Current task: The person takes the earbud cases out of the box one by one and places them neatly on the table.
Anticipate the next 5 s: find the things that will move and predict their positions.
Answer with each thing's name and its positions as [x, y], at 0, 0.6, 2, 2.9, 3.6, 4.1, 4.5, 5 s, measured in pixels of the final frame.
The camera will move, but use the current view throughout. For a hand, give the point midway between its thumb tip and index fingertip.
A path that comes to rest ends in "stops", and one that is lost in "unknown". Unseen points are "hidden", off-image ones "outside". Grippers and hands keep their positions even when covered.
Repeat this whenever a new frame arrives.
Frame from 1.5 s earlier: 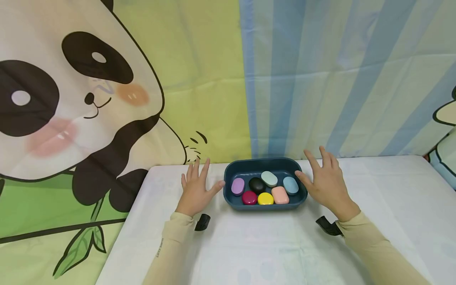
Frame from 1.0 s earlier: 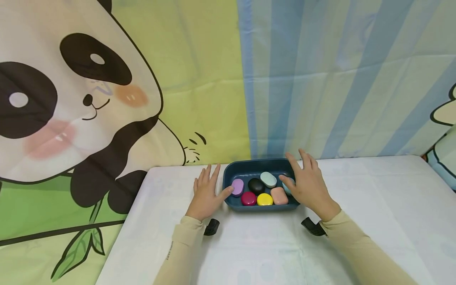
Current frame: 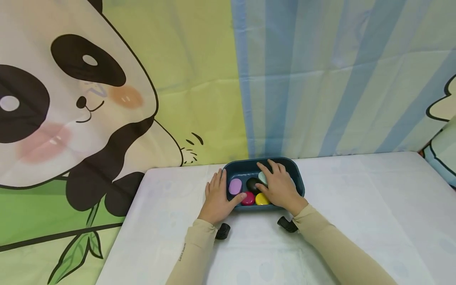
mint green earbud case: [262, 177] hidden [272, 171] [294, 165] [306, 167] [308, 173] stops
right hand: [255, 175] [256, 180] [271, 173] [299, 168] [311, 168] stops

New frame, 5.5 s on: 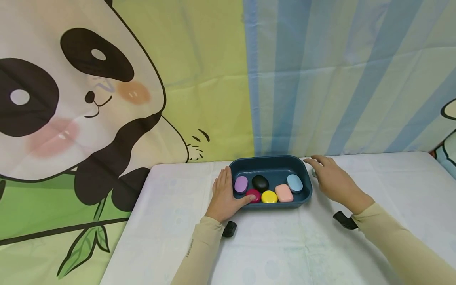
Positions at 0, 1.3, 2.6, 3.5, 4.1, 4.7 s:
light blue earbud case: [294, 183] [294, 183] hidden [289, 174] [296, 171] [311, 168]
right hand: [309, 168] [286, 182] [287, 181] [287, 177] [293, 174] [308, 169]

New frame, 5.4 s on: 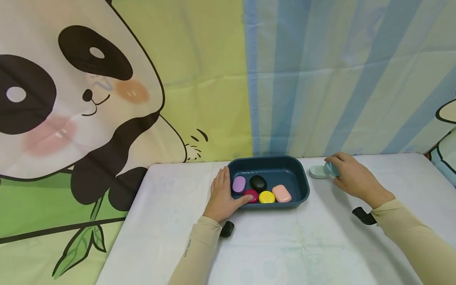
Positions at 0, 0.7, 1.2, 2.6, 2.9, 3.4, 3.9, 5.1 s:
light blue earbud case: [331, 169] [337, 172] [337, 172] [343, 172] stops
right hand: [330, 170] [337, 173] [337, 172] [312, 167] [298, 171] [271, 177] [246, 183] [231, 188]

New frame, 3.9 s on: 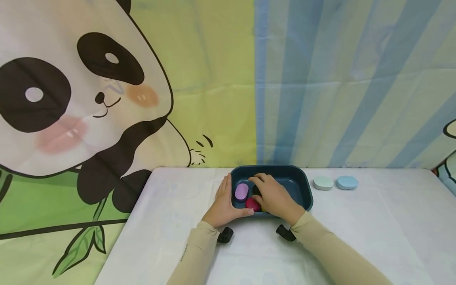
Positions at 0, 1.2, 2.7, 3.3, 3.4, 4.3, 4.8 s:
purple earbud case: [242, 192] [240, 194] [264, 183] [285, 177] [290, 176] [332, 174] [353, 177]
right hand: [249, 189] [234, 194] [260, 184] [280, 179] [285, 178] [328, 177] [350, 180]

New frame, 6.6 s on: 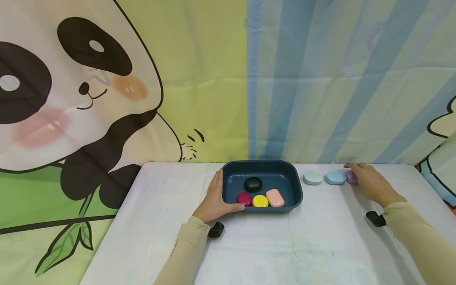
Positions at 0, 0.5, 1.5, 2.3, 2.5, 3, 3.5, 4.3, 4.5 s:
pale pink earbud case: [275, 198] [275, 198] [275, 198] [273, 196] [272, 196] [271, 195] [273, 190] [285, 183] [292, 181]
right hand: [348, 173] [341, 167] [285, 180] [268, 195] [268, 198] [269, 198] [270, 194] [285, 184] [292, 183]

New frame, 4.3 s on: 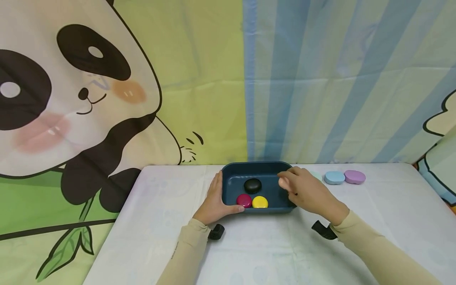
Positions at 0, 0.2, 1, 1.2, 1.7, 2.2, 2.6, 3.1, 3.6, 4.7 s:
pale pink earbud case: [284, 184] [290, 182] [308, 186] [312, 188] [313, 194] [314, 195] stops
right hand: [284, 185] [291, 184] [311, 188] [313, 189] [310, 194] [314, 194] [308, 187] [288, 183] [265, 184] [244, 187]

